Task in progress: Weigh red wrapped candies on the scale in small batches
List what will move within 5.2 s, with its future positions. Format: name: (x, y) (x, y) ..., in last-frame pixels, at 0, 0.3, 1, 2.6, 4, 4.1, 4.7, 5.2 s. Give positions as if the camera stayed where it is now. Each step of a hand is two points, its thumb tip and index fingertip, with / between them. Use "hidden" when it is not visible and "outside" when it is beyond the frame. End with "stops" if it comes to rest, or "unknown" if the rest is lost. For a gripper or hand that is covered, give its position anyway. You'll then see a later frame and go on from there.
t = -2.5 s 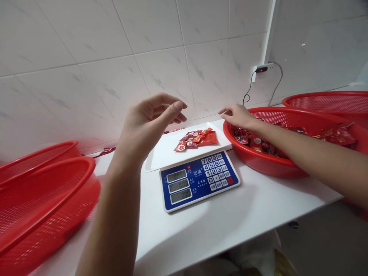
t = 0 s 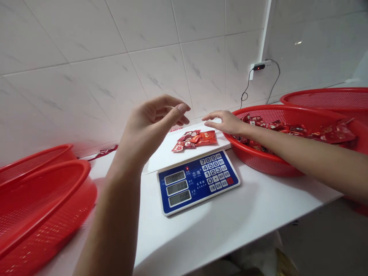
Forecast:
batch of red and orange candies: (195, 140) (195, 140) (201, 137) (198, 137) (29, 219) stops
small bunch of red candies: hidden hidden hidden hidden (240, 127) (244, 115) (189, 132) (178, 143)
left hand: (190, 106)/(191, 113) (191, 106)/(191, 113) (206, 148)/(194, 120) (204, 140)/(205, 137) (153, 124)/(153, 125) (170, 113)/(170, 115) (180, 134)/(180, 134) (154, 111)/(154, 110)
right hand: (204, 124)/(201, 122) (204, 125)/(201, 122) (211, 138)/(206, 133) (226, 130)/(224, 130) (242, 135)/(240, 131) (240, 122)/(238, 117) (189, 133)/(188, 127) (194, 114)/(198, 109)

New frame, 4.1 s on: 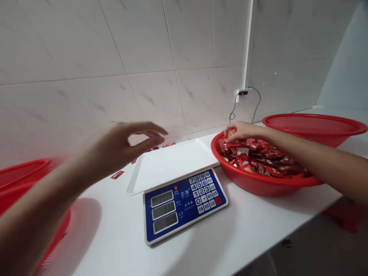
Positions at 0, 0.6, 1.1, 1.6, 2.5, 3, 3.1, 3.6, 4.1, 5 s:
small bunch of red candies: (230, 136) (180, 151) (170, 161) stops
red candy packet with dark round logo: hidden hidden (198, 128) (180, 138) (184, 154) stops
bunch of bright red candy packets: hidden hidden hidden hidden hidden hidden hidden (215, 125) (194, 147) (193, 148)
left hand: (161, 138)/(161, 137) (172, 152)/(171, 152) (146, 133)/(147, 131) (173, 143)/(178, 139) (176, 150)/(174, 155) (164, 135)/(163, 138) (165, 135)/(165, 138) (169, 135)/(171, 136) (175, 144)/(173, 144) (189, 151)/(186, 147)
right hand: (228, 142)/(226, 137) (180, 151)/(180, 145) (186, 133)/(189, 128) (175, 127)/(174, 146) (212, 140)/(215, 138) unknown

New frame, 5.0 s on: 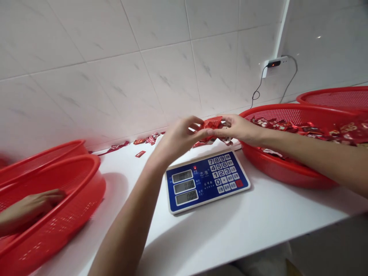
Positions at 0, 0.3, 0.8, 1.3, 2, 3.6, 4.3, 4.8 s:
left hand: (210, 128)/(205, 126) (216, 134)/(208, 122) (216, 140)/(202, 125) stops
right hand: (206, 136)/(205, 128) (206, 130)/(204, 126) (205, 132)/(202, 130) (207, 132)/(201, 130) (206, 134)/(201, 132) (250, 142)/(253, 140) (251, 118)/(249, 122) (253, 130)/(252, 130)

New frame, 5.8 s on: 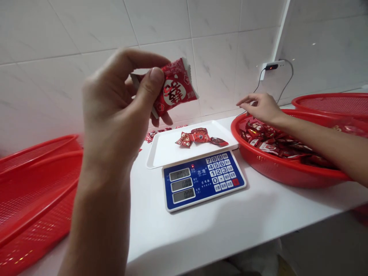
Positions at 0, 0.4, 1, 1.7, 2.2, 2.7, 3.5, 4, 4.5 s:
red candy packet with white circle emblem: (173, 89) (169, 127) (174, 148) stops
dark red wrapped candy: (219, 142) (219, 142) (219, 142) (219, 142) (222, 136) (299, 83) (286, 28) (296, 66) (281, 93)
left hand: (169, 74)/(175, 65) (168, 117)/(173, 119) (177, 114)/(179, 110) (193, 117)/(197, 115) (217, 135)/(221, 138) (279, 96)/(301, 85) (272, 66)/(286, 33) (279, 92)/(294, 69) (283, 111)/(283, 97)
right hand: (241, 105)/(236, 106) (241, 140)/(231, 123) (254, 151)/(245, 148) (254, 151)/(248, 149) (254, 151)/(246, 151) (253, 149)/(246, 146) (221, 115)/(214, 109) (259, 85)/(250, 78) (311, 60)/(305, 47)

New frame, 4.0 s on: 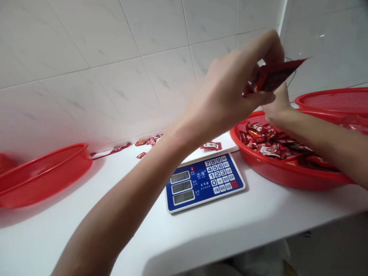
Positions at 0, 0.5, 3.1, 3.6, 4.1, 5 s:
dark red wrapped candy: (276, 76) (271, 98) hidden hidden hidden hidden
left hand: (264, 99)/(275, 79) (275, 115)/(275, 101) (169, 131)/(170, 129) (173, 102)/(171, 94) (178, 118)/(179, 119) (162, 111)/(162, 113)
right hand: (255, 88)/(244, 82) (308, 60)/(302, 47) (253, 136)/(254, 135) unknown

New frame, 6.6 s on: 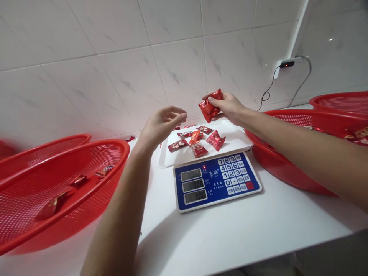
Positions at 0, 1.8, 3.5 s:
red and gold candy packet: hidden (194, 140) (187, 146)
left hand: (188, 116)/(187, 116) (190, 149)/(191, 145) (174, 124)/(170, 124)

